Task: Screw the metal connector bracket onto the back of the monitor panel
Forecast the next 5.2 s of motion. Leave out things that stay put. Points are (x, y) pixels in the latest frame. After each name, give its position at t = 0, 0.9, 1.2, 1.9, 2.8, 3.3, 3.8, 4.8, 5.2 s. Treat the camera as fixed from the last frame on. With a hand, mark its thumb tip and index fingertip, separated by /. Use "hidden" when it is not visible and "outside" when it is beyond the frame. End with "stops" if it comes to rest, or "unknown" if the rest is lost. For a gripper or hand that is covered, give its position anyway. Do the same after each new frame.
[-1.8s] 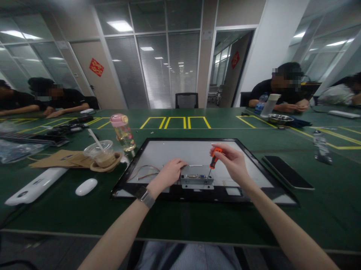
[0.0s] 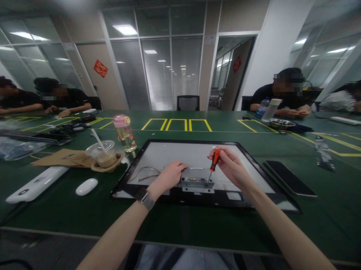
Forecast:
right hand: (220, 152)/(215, 151) (221, 152)/(216, 154) (221, 152)/(217, 152) (218, 154)/(212, 149) (221, 152)/(214, 147) (218, 153)/(214, 148) (217, 155)/(213, 150) (221, 153)/(214, 149) (213, 159)/(215, 155)

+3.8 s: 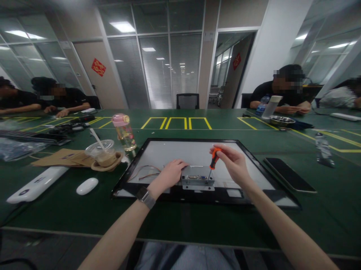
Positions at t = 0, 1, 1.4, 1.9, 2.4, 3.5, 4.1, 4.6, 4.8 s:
right hand: (217, 153)/(213, 147) (221, 151)/(213, 147) (213, 157)/(215, 153) (217, 153)/(214, 147) (219, 154)/(221, 154) (220, 150)/(214, 148) stops

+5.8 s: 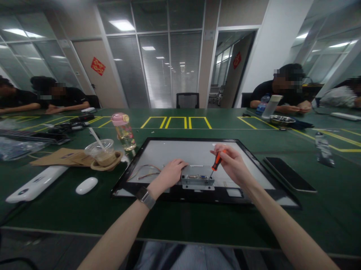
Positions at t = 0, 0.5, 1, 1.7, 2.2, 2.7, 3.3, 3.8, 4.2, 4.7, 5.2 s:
right hand: (220, 152)/(219, 153) (221, 149)/(214, 146) (216, 153)/(218, 149) (218, 150)/(216, 149) (216, 153)/(215, 148) (219, 151)/(212, 144) (219, 151)/(213, 144) (216, 154)/(215, 154) (220, 151)/(215, 149) (220, 152)/(214, 149) (219, 156)/(218, 156)

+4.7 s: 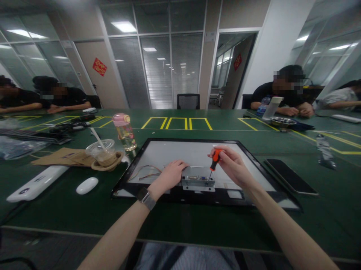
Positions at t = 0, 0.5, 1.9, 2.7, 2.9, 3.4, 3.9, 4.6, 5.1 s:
right hand: (221, 153)/(215, 150) (220, 157)/(218, 157) (221, 154)/(217, 152) (218, 158)/(219, 153) (219, 154)/(213, 149) (221, 153)/(218, 150) (216, 157)/(217, 152) (215, 155)/(216, 148) (219, 154)/(218, 151)

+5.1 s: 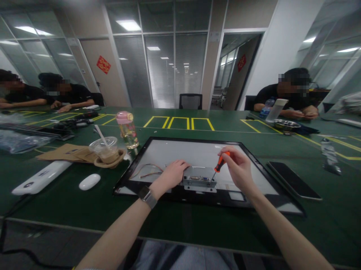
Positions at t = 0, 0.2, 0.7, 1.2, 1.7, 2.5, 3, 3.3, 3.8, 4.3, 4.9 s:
right hand: (222, 155)/(221, 152) (224, 153)/(219, 147) (227, 153)/(219, 149) (220, 155)/(218, 151) (219, 156)/(218, 150) (221, 155)/(220, 154) (218, 157)/(216, 151) (227, 154)/(217, 152) (224, 154)/(217, 153) (220, 157)/(218, 155) (216, 159)/(216, 155)

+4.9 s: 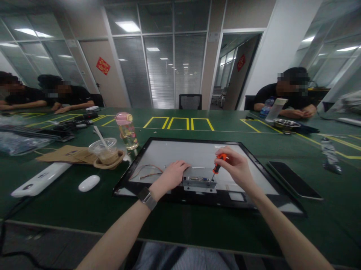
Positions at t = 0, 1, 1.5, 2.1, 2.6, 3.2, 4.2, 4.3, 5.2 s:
right hand: (216, 160)/(216, 156) (223, 156)/(215, 152) (217, 159)/(216, 157) (219, 156)/(216, 150) (219, 157)/(216, 150) (223, 156)/(219, 155) (227, 153)/(217, 153) (227, 154)/(219, 156) (223, 154)/(217, 152)

